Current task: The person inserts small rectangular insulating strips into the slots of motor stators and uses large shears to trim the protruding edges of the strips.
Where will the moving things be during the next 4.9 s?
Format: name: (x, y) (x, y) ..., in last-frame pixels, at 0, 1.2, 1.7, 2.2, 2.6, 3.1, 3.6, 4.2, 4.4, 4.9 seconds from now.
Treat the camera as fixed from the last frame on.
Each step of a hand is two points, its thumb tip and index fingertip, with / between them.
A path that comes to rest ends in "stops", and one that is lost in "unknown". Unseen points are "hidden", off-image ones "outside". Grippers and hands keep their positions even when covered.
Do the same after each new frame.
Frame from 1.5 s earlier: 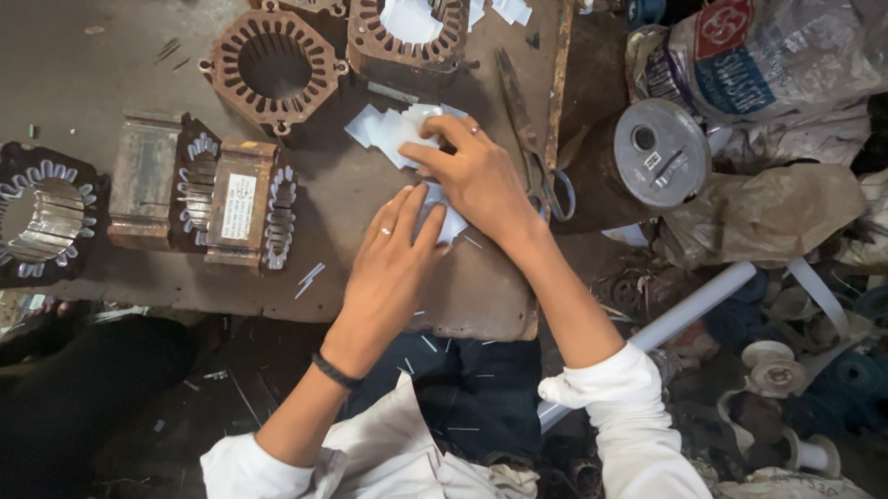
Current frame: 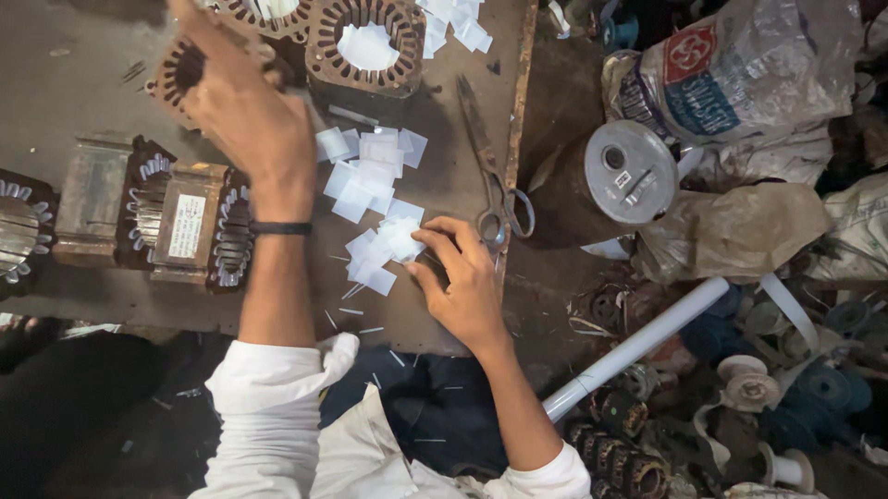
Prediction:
rusty brown stator core: (211, 76) (308, 295) (330, 318) (330, 318) (330, 318) (330, 318) (330, 318) (330, 318) (318, 311) (299, 320)
white insulating strip: hidden hidden hidden (449, 349) (480, 350) (462, 378) (445, 391) (447, 369) (399, 345) (345, 308)
small pile of white insulating strips: (387, 247) (417, 261) (426, 257) stops
left hand: (255, 87)/(174, 10) (330, 336)/(269, 281) (306, 392)/(232, 350) (420, 401)/(417, 375) (426, 350)/(436, 320) (446, 391)/(449, 380) (432, 395)/(434, 392) (363, 361)/(373, 317) (342, 302)/(357, 258) (309, 327)/(332, 272)
right hand: (410, 268)/(417, 235) (394, 315)/(384, 273) (428, 324)/(431, 295) (451, 366)/(463, 355) (494, 353)/(502, 355) (475, 364)/(481, 363) (473, 389)/(458, 378) (467, 363)/(460, 353) (416, 347)/(416, 334) (356, 319)/(359, 305)

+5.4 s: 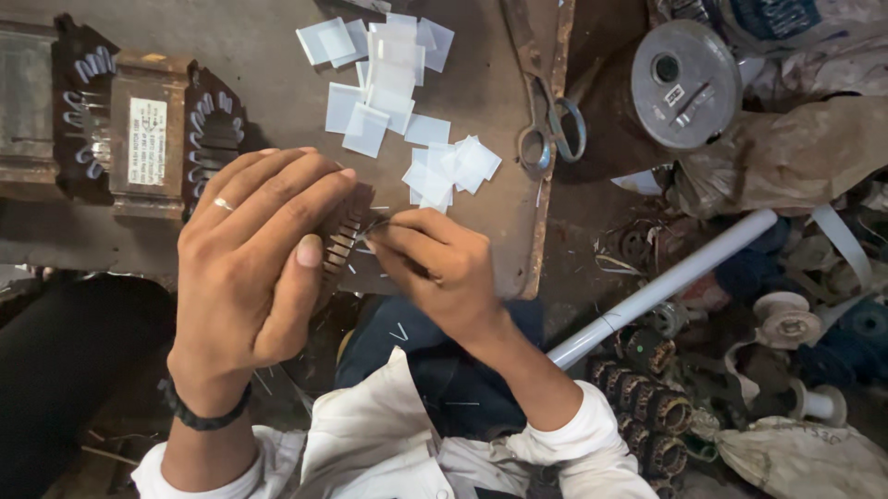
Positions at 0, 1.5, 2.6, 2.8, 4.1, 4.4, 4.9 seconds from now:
rusty brown stator core: (312, 243) (325, 238) (335, 244) (334, 237) (338, 232) (330, 232) (318, 206)
white insulating strip: (362, 236) (368, 240) (376, 246) (377, 247) (409, 271) (476, 267) (476, 277)
left hand: (315, 237)/(339, 173) (327, 238)/(355, 177) (356, 239)/(377, 182) (326, 221)/(353, 170) (349, 236)/(322, 164) (352, 271)/(284, 213) (317, 252)/(249, 222)
right hand: (378, 247)/(380, 232) (381, 252)/(380, 235) (375, 254)/(372, 237) (373, 257)/(378, 232) (415, 284)/(412, 250) (471, 285)/(482, 249) (473, 289)/(484, 255)

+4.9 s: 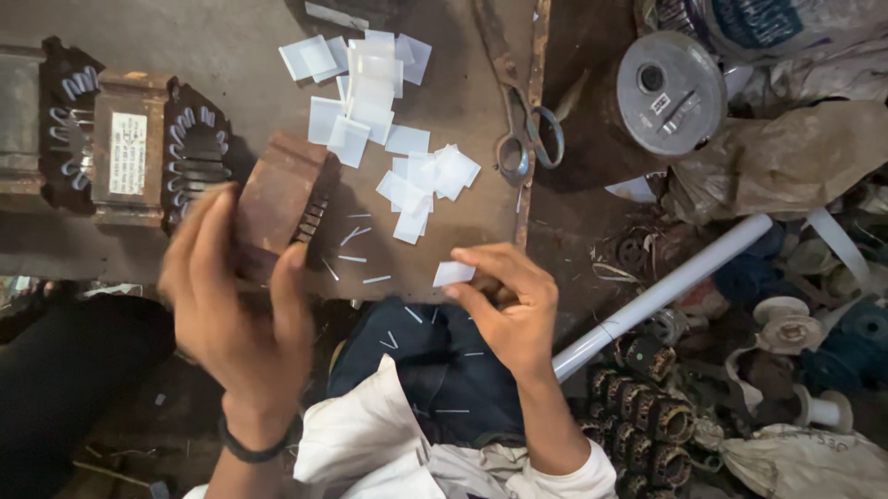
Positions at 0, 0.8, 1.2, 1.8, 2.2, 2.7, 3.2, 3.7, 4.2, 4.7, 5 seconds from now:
large metal shears: (505, 76) (505, 76) (505, 76) (505, 76) (507, 70) (548, 229) (453, 313) (445, 320) (441, 320) (439, 320) (452, 317)
white insulating strip: (454, 274) (393, 264) (417, 220) (469, 205) (432, 207) (412, 213) (421, 219) (416, 230) (415, 235) (400, 242) (377, 234)
left hand: (286, 250)/(216, 220) (401, 268)/(394, 236) (423, 218)/(417, 189) (473, 214)/(468, 172) (441, 221)/(435, 180) (420, 232)/(412, 187) (429, 242)/(419, 195) (429, 255)/(421, 208) (424, 256)/(417, 215) (411, 258)/(402, 218) (378, 236)/(373, 212)
right hand: (451, 286)/(460, 252) (514, 136)/(542, 108) (517, 231)/(532, 158) (493, 233)/(511, 139) (518, 138)/(538, 107) (511, 318)/(498, 300) (443, 401)/(445, 369) (417, 394)/(446, 365) (418, 394)/(444, 377) (426, 370)/(446, 376) (432, 364)/(447, 375)

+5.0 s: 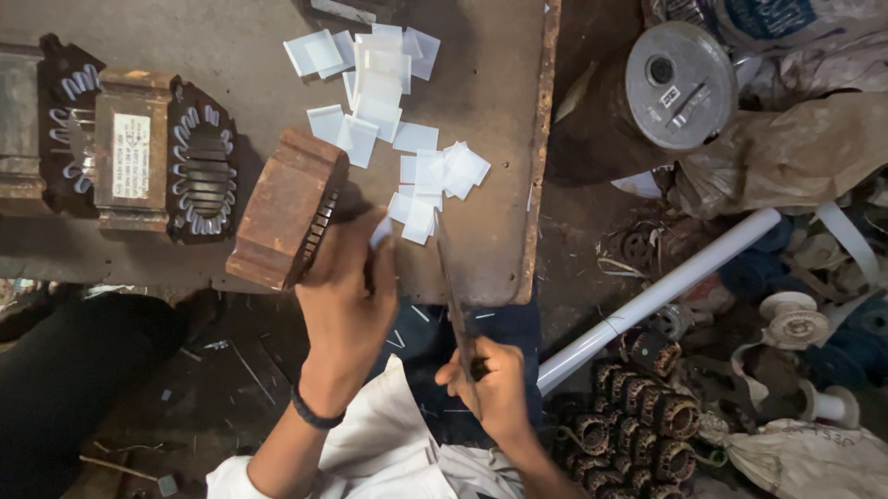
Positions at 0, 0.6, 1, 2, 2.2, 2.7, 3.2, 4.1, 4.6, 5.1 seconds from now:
large metal shears: (457, 316) (470, 314) (480, 316) (489, 311) (489, 312) (491, 313) (489, 311) (452, 319) stops
white insulating strip: (380, 233) (345, 234) stops
white insulating strip: hidden hidden hidden (400, 210) (400, 210) (407, 209) (411, 209) (424, 224) (427, 230) (426, 232)
left hand: (381, 235)/(376, 211) (381, 226)/(372, 215) (384, 257)/(405, 201) (395, 299)/(377, 263) (393, 269)/(392, 234) (383, 252)/(399, 202) (384, 248)/(402, 202) (430, 236)/(411, 190) (435, 253)/(430, 200) (433, 258)/(433, 206)
right hand: (437, 363)/(451, 374) (447, 364)/(461, 372) (451, 367)/(466, 374) (459, 358)/(466, 369) (458, 358)/(466, 367) (459, 358)/(466, 367) (456, 354)/(463, 365) (425, 395)/(441, 370) (414, 378)/(447, 352) (416, 381)/(449, 353)

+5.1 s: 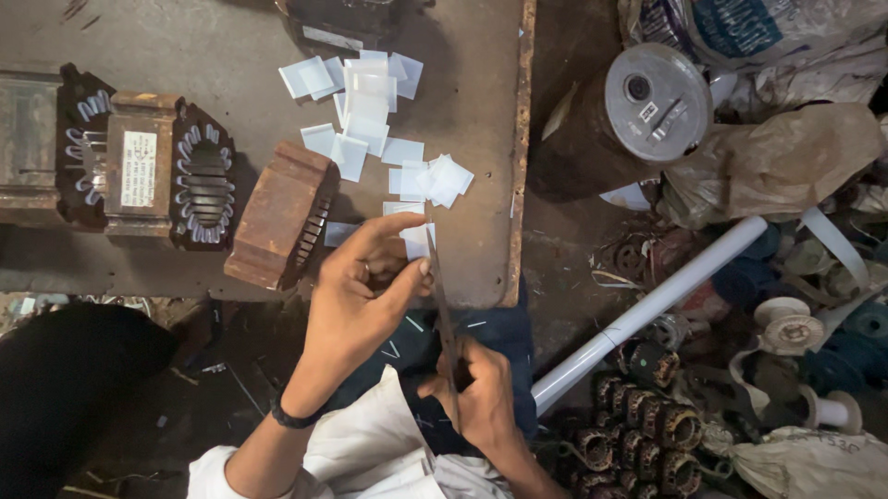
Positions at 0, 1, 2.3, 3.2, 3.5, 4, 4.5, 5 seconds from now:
large metal shears: (444, 324) (444, 322) (480, 329) (445, 332) stops
white insulating strip: (418, 241) (397, 249) (378, 216) stops
white insulating strip: hidden hidden (437, 251) (401, 248) (411, 251) (412, 251) (410, 256) (402, 260)
left hand: (426, 267)/(425, 219) (401, 260)/(395, 224) (458, 295)/(445, 256) (411, 265)/(401, 221) (413, 268)/(403, 226) (417, 274)/(409, 234) (418, 275)/(410, 235) (408, 276)/(396, 237)
right hand: (413, 388)/(446, 363) (429, 370)/(443, 376) (452, 371)/(466, 379) (430, 407)/(451, 382) (416, 404)/(447, 379) (409, 390)/(452, 373) (417, 398)/(451, 382) (435, 382)/(454, 385)

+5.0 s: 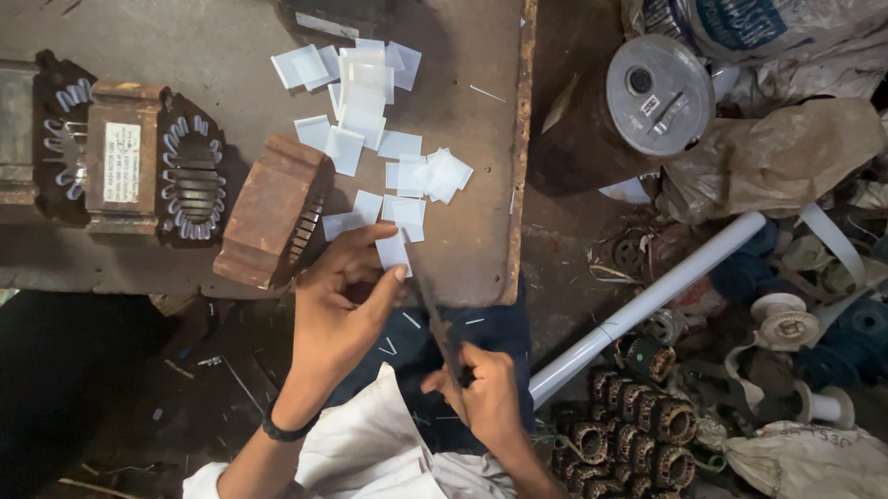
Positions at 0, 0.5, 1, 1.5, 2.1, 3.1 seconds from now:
large metal shears: (437, 327) (463, 325) (466, 327) (484, 327) (476, 329) (437, 329)
white insulating strip: (394, 252) (341, 220) (340, 233) (342, 224) (344, 213) (344, 213)
white insulating strip: (412, 229) (412, 229) (412, 229) (395, 230) (418, 323) (413, 247)
left hand: (400, 269)/(388, 229) (372, 220)/(363, 193) (372, 254)/(359, 230) (419, 272)/(383, 225) (399, 324)/(399, 322) (414, 269)/(405, 224)
right hand: (429, 375)/(449, 379) (437, 372)/(458, 380) (439, 387)/(462, 381) (455, 384)/(468, 379) (451, 389)/(465, 381) (413, 399)/(444, 371)

